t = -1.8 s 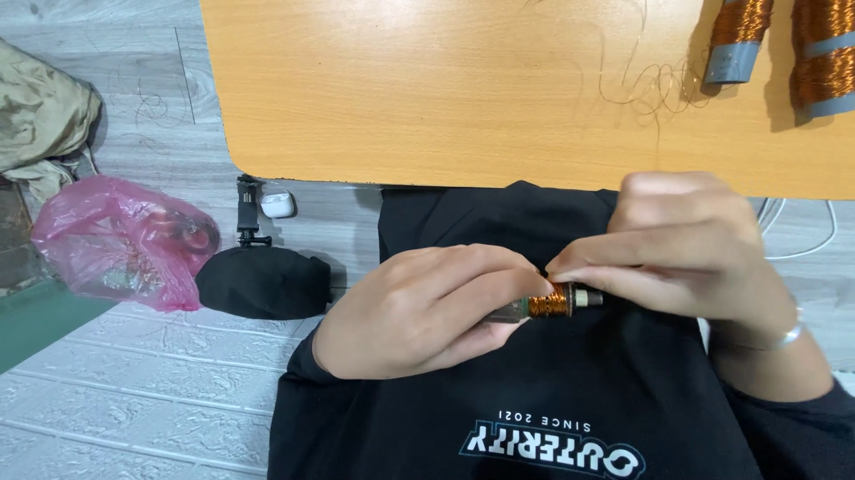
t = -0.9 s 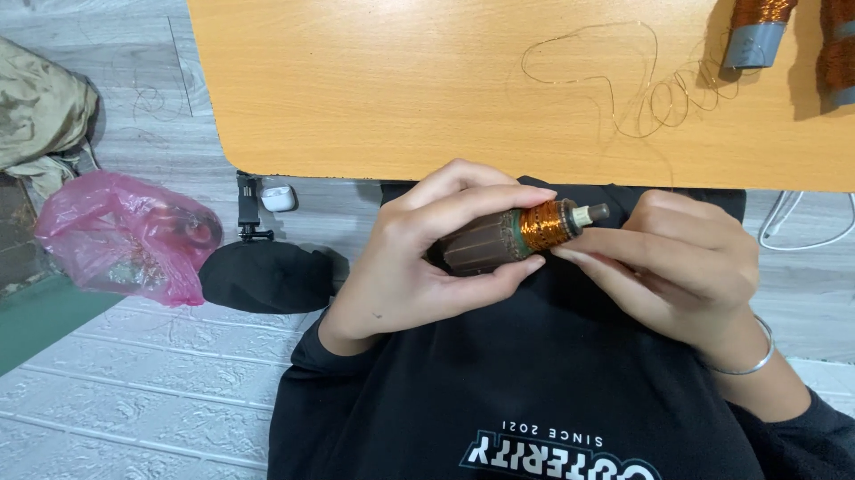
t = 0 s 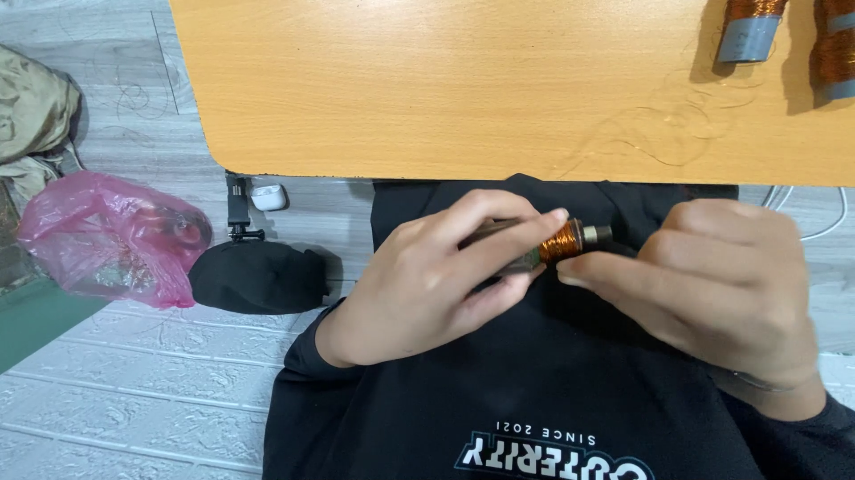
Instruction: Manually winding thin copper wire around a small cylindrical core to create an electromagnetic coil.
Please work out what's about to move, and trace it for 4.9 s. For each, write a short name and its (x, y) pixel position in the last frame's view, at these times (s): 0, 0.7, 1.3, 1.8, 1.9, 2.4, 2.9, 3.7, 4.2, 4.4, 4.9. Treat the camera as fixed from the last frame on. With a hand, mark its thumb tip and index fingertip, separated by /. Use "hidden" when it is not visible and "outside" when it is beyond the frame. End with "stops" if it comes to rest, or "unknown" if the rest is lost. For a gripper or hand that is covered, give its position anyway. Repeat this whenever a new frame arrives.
brown cylindrical core with copper coil: (534, 249) (549, 287) (512, 232) (512, 224) (511, 223) (529, 224) (528, 242) (540, 267) (517, 254) (519, 243) (509, 239)
thin copper wire strand: (560, 273) (564, 249) (576, 237) (562, 238) (561, 245) (566, 250) (557, 231) (556, 226) (569, 210) (593, 235) (574, 249)
left hand: (526, 261)/(560, 216) (532, 306)/(553, 271) (537, 267)/(533, 190) (535, 247)/(528, 178) (534, 246)/(527, 178) (537, 253)/(545, 182) (536, 259)/(553, 196) (534, 278)/(540, 249) (551, 281)/(548, 208) (553, 271)/(546, 199) (539, 270)/(530, 197)
right hand: (571, 262)/(583, 264) (575, 241)/(576, 234) (575, 207)/(590, 222) (578, 219)/(584, 237) (578, 227)/(583, 241) (628, 240)/(581, 243) (577, 214)/(575, 214) (565, 223)/(579, 207) (592, 206)/(575, 208) (584, 227)/(590, 213) (581, 245)/(593, 234)

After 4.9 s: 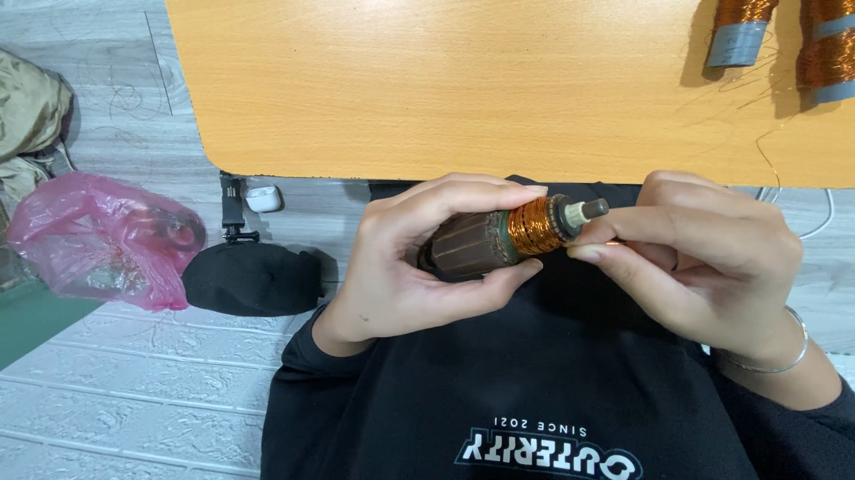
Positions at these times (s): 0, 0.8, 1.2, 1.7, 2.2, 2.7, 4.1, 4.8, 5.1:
brown cylindrical core with copper coil: (508, 237) (518, 226) (538, 235) (534, 272) (544, 286) (547, 290) (517, 235) (521, 267) (536, 279)
thin copper wire strand: (570, 248) (584, 286) (576, 298) (551, 236) (552, 221) (557, 220) (568, 260) (551, 250) (550, 245)
left hand: (537, 269)/(529, 196) (545, 249)/(539, 184) (554, 264)/(557, 195) (554, 296)/(561, 238) (552, 305)/(551, 261) (538, 318)/(538, 276) (545, 255)/(539, 187) (550, 283)/(560, 219) (556, 301)/(554, 251)
right hand: (577, 244)/(589, 233) (616, 298)/(599, 272) (600, 316)/(591, 278) (572, 240)/(567, 209) (568, 212)/(568, 198) (567, 210)/(573, 204) (585, 246)/(593, 254) (608, 233)/(555, 228) (579, 245)/(556, 223)

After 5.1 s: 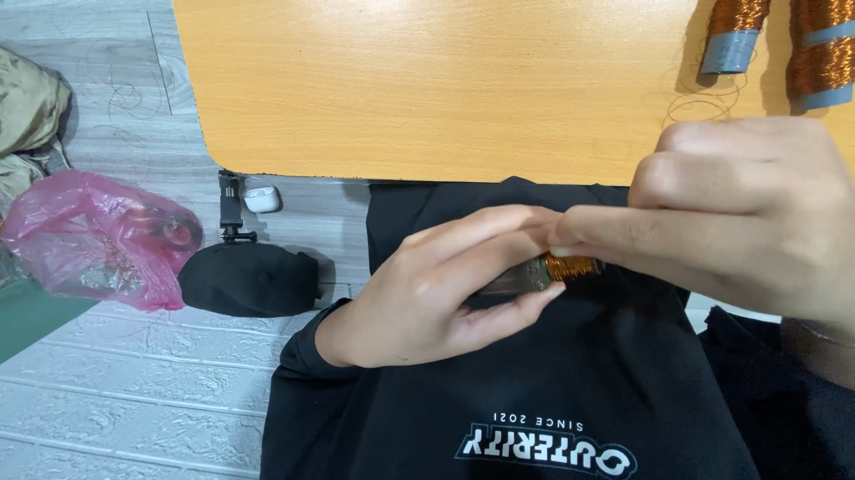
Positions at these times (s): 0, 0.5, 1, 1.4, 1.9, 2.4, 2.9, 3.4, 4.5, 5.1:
brown cylindrical core with copper coil: (537, 273) (541, 278) (539, 277) (514, 229) (519, 230) (525, 233) (525, 236) (521, 232) (509, 258) (528, 276)
thin copper wire strand: (550, 240) (568, 250) (557, 229) (588, 218) (575, 255) (572, 256) (547, 243) (534, 270) (534, 230) (539, 232)
left hand: (557, 295)/(555, 246) (554, 301)/(568, 237) (552, 300)/(545, 252) (549, 264)/(547, 175) (549, 260)/(553, 183) (547, 259)/(555, 183) (547, 269)/(561, 192) (538, 268)/(554, 185) (546, 281)/(552, 225) (550, 307)/(535, 253)
right hand: (579, 241)/(557, 219) (589, 249)/(579, 218) (576, 218)/(573, 212) (584, 211)/(582, 194) (591, 257)/(589, 246) (597, 262)/(586, 232) (585, 240)/(559, 224) (572, 259)/(536, 240) (602, 205)/(541, 203) (560, 240)/(547, 219)

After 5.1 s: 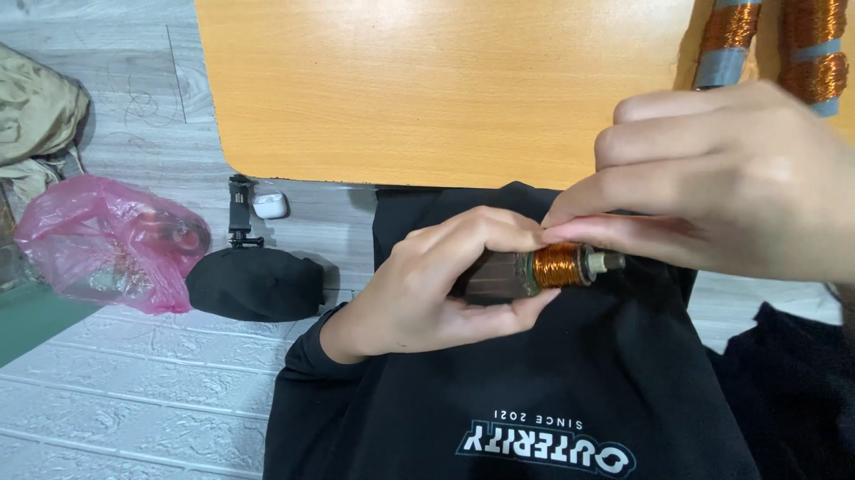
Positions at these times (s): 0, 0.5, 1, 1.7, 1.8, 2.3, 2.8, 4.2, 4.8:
brown cylindrical core with copper coil: (532, 271) (526, 249) (538, 246) (546, 272) (547, 277) (527, 218) (533, 274) (560, 288) (561, 246)
slim gray tube spool of copper wire: (728, 40) (728, 40) (728, 40) (728, 40) (728, 40) (728, 40) (739, 35) (752, 37) (736, 37)
thin copper wire strand: (542, 229) (581, 262) (580, 274) (571, 226) (567, 228) (573, 230) (562, 258) (585, 235) (591, 246)
left hand: (553, 300)/(539, 248) (558, 284)/(564, 217) (566, 270)/(570, 205) (566, 303)/(573, 242) (567, 314)/(560, 248) (557, 241)/(558, 177) (562, 304)/(573, 243) (574, 324)/(587, 260) (567, 269)/(592, 215)
right hand: (562, 236)/(550, 217) (592, 264)/(593, 253) (592, 278)/(599, 265) (594, 232)/(571, 212) (583, 231)/(570, 210) (608, 238)/(583, 225) (601, 263)/(578, 254) (590, 241)/(586, 224) (608, 246)/(605, 240)

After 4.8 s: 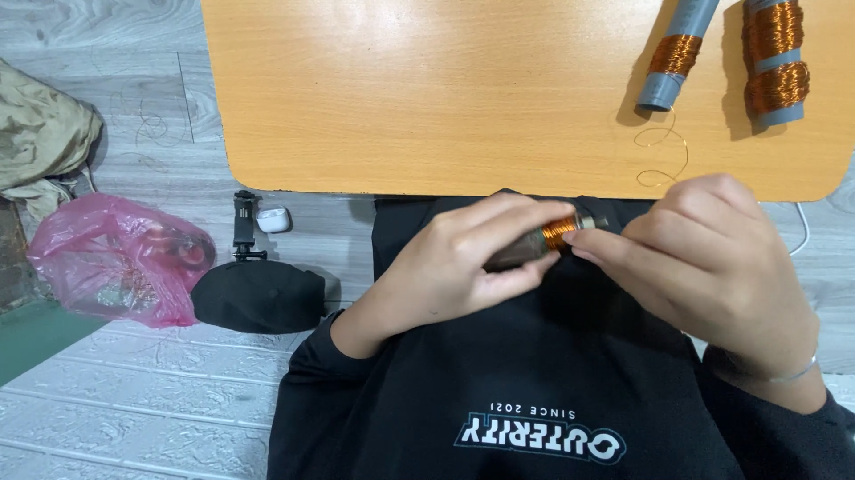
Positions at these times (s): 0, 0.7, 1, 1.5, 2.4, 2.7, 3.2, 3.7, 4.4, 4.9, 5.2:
brown cylindrical core with copper coil: (540, 241) (521, 208) (534, 250) (525, 238) (523, 239) (498, 186) (525, 217) (502, 172) (524, 236) (509, 196) (495, 176)
slim gray tube spool of copper wire: (679, 51) (677, 51) (667, 53) (674, 54) (716, 77) (715, 82) (706, 69) (694, 80) (692, 112) (680, 122) (680, 122)
thin copper wire strand: (568, 241) (552, 221) (559, 234) (577, 245) (561, 207) (538, 209) (549, 174) (544, 180) (549, 200) (544, 205) (554, 198)
left hand: (547, 263)/(565, 212) (538, 232)/(545, 174) (549, 275)/(566, 224) (547, 272)/(560, 203) (543, 269)/(556, 200) (526, 203)/(524, 152) (541, 240)/(536, 196) (528, 189)/(525, 139) (544, 265)/(543, 213) (533, 206)/(531, 157) (515, 185)/(512, 140)
right hand: (585, 241)/(580, 235) (579, 225)/(561, 218) (579, 233)/(569, 216) (578, 235)/(585, 239) (560, 218)/(567, 201) (556, 211)/(548, 206) (564, 182)/(549, 164) (552, 177)/(562, 182) (557, 203)/(553, 192) (559, 214)/(550, 201) (573, 202)/(563, 199)

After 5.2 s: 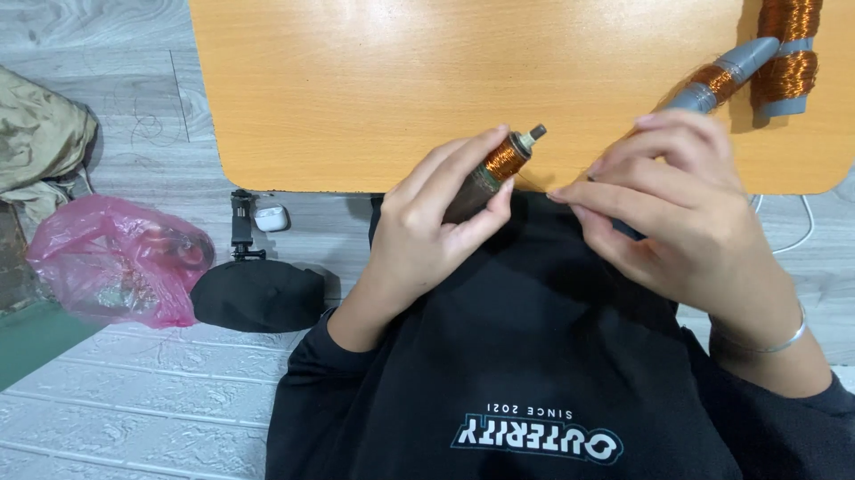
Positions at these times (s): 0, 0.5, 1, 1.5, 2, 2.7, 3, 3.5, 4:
brown cylindrical core with copper coil: (489, 173) (521, 249) (490, 179) (531, 227) (473, 234) (476, 221) (484, 217) (484, 193) (512, 245)
slim gray tube spool of copper wire: (692, 103) (703, 94) (706, 92) (733, 75) (713, 99) (670, 129) stops
thin copper wire strand: (550, 196) (537, 192) (548, 191) (552, 178) (545, 176) (584, 270) (556, 242) (549, 224) (512, 220)
left hand: (510, 182)/(505, 136) (540, 274)/(538, 219) (520, 190)/(508, 139) (547, 246)/(555, 201) (502, 263)/(493, 203) (507, 248)/(495, 194) (512, 232)/(494, 183) (514, 208)/(496, 161) (527, 262)/(520, 229)
right hand: (569, 200)/(559, 196) (543, 193)/(536, 184) (570, 208)/(557, 183) (576, 174)/(562, 161) (559, 171)/(554, 159) (631, 234)/(618, 244) (564, 283)/(543, 219) (564, 243)/(565, 227) (528, 225)/(512, 221)

